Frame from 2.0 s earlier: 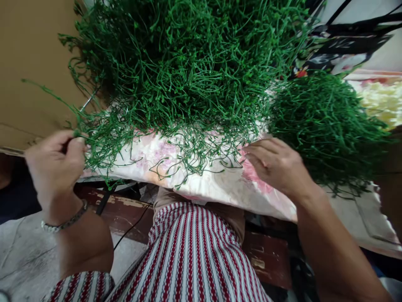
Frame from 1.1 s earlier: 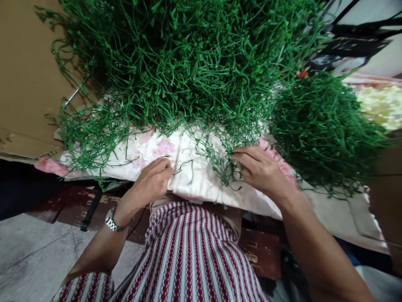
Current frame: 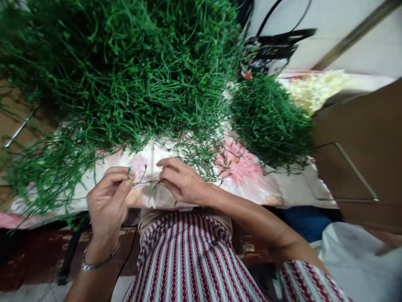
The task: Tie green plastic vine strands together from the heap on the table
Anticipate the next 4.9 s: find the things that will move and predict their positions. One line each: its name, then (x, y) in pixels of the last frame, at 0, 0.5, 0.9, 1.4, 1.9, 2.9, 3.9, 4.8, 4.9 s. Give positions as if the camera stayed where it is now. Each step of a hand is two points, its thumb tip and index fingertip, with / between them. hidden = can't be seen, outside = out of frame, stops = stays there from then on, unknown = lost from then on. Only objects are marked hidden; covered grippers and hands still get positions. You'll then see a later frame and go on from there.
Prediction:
bunch of green plastic vine strands: (198, 158) (198, 158) (198, 165) (189, 165) (182, 166) (176, 171) (148, 175) (172, 181) (174, 183)
left hand: (132, 178)/(131, 181) (194, 173)/(202, 163) (186, 164)/(190, 162) (164, 168)/(168, 169) (169, 161)/(171, 160) (173, 167)/(170, 167) (99, 169)/(94, 170) (162, 181)/(163, 188) (161, 179)/(162, 185)
right hand: (162, 180)/(161, 180) (288, 128)/(281, 129) (289, 134)/(284, 126) (216, 151)/(217, 150) (189, 176)/(191, 176) (181, 185)/(178, 177) (209, 166)/(209, 156) (173, 180)/(164, 175) (178, 178)/(173, 176)

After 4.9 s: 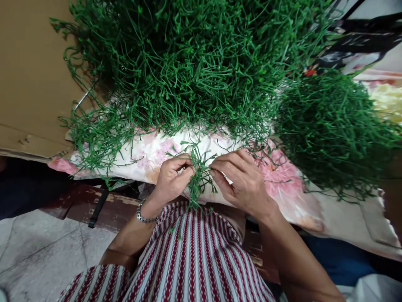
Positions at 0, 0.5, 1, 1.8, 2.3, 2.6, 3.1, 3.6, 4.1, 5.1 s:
left hand: (195, 169)/(195, 174) (197, 164)/(191, 164) (201, 168)/(196, 174) (195, 158)/(188, 161) (204, 172)/(197, 176) (206, 170)/(200, 175) (210, 183)/(207, 178) (200, 177)/(201, 183) (206, 191)/(199, 198) (191, 189)/(194, 200)
right hand: (213, 171)/(208, 168) (208, 183)/(205, 181) (212, 183)/(202, 178) (207, 197)/(204, 194) (202, 175)/(200, 169) (207, 176)/(207, 171) (208, 179)/(203, 170) (206, 182)/(203, 173) (208, 198)/(214, 204) (211, 193)/(215, 199)

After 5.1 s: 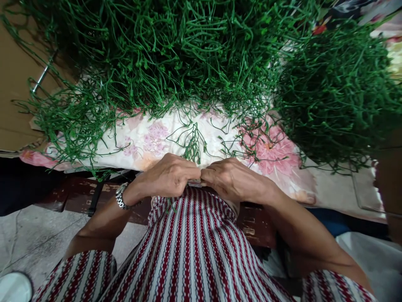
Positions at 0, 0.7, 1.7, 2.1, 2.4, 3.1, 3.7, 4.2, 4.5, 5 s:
bunch of green plastic vine strands: (194, 156) (191, 158) (196, 153) (196, 156) (196, 156) (194, 152) (184, 145) (190, 147) (193, 150) (191, 152)
left hand: (184, 173)/(188, 184) (189, 146)/(193, 145) (190, 162)/(194, 165) (191, 165)/(192, 170) (197, 166)/(192, 171) (188, 176)/(185, 182) (181, 143)/(177, 149) (194, 143)/(192, 145) (192, 145)/(190, 151) (184, 137)/(181, 144)
right hand: (206, 176)/(210, 182) (193, 161)/(195, 160) (196, 166)/(194, 156) (197, 168)/(196, 167) (196, 170)/(196, 166) (201, 176)/(201, 180) (281, 125)/(271, 134) (192, 160)/(195, 153) (188, 165)/(190, 162) (200, 159)/(200, 165)

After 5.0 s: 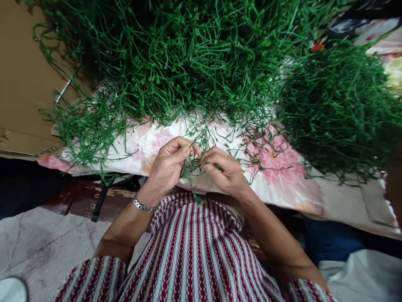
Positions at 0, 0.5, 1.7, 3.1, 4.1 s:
bunch of green plastic vine strands: (197, 159) (197, 154) (215, 156) (211, 158) (201, 155)
left hand: (192, 145)/(189, 152) (180, 139)/(181, 146) (209, 172)/(207, 172) (199, 173)/(207, 173) (196, 174)/(195, 181)
right hand: (206, 167)/(205, 172) (259, 147)/(253, 150) (212, 168)/(211, 165) (206, 175)/(205, 173) (215, 178)/(214, 180)

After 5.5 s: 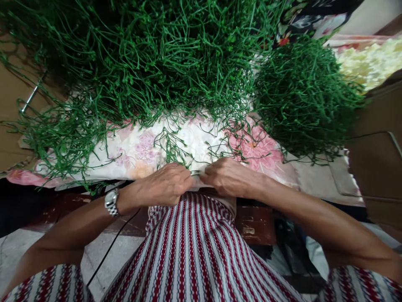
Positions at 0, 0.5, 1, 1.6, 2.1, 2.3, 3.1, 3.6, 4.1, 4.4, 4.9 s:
bunch of green plastic vine strands: (177, 154) (178, 151) (182, 147) (189, 153) (192, 153) (188, 151) (184, 149) (185, 151) (187, 146) (189, 149) (187, 151)
left hand: (181, 181)/(183, 187) (176, 161)/(175, 165) (186, 152)/(183, 156) (192, 158)/(195, 163) (197, 173)/(200, 160) (189, 169)/(192, 159) (184, 172)/(182, 184) (186, 177)/(175, 187) (189, 164)/(182, 173) (181, 170)/(179, 181) (186, 178)/(182, 189)
right hand: (207, 175)/(211, 180) (337, 100)/(321, 113) (265, 135)/(258, 124) (196, 172)/(197, 164) (198, 170)/(199, 163) (198, 173)/(193, 163) (196, 171)/(197, 175) (195, 177)/(198, 184) (190, 170)/(189, 161) (198, 173)/(197, 178) (196, 181)/(201, 183)

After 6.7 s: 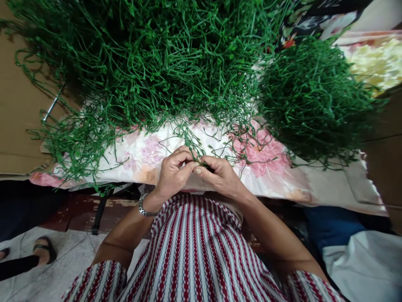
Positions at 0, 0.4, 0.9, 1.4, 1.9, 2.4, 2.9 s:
bunch of green plastic vine strands: (192, 146) (191, 149) (190, 150) (191, 152) (191, 150) (190, 150) (187, 152)
left hand: (197, 161)/(197, 165) (193, 158)/(191, 162) (187, 158)/(190, 162) (193, 165)/(190, 168) (191, 164)/(192, 171) (197, 167)/(195, 173) (192, 167)/(196, 169)
right hand: (195, 169)/(200, 174) (199, 169)/(198, 175) (202, 170)/(200, 175) (205, 167)/(199, 166) (201, 172)/(206, 176) (201, 174)/(202, 177) (202, 171)/(198, 175)

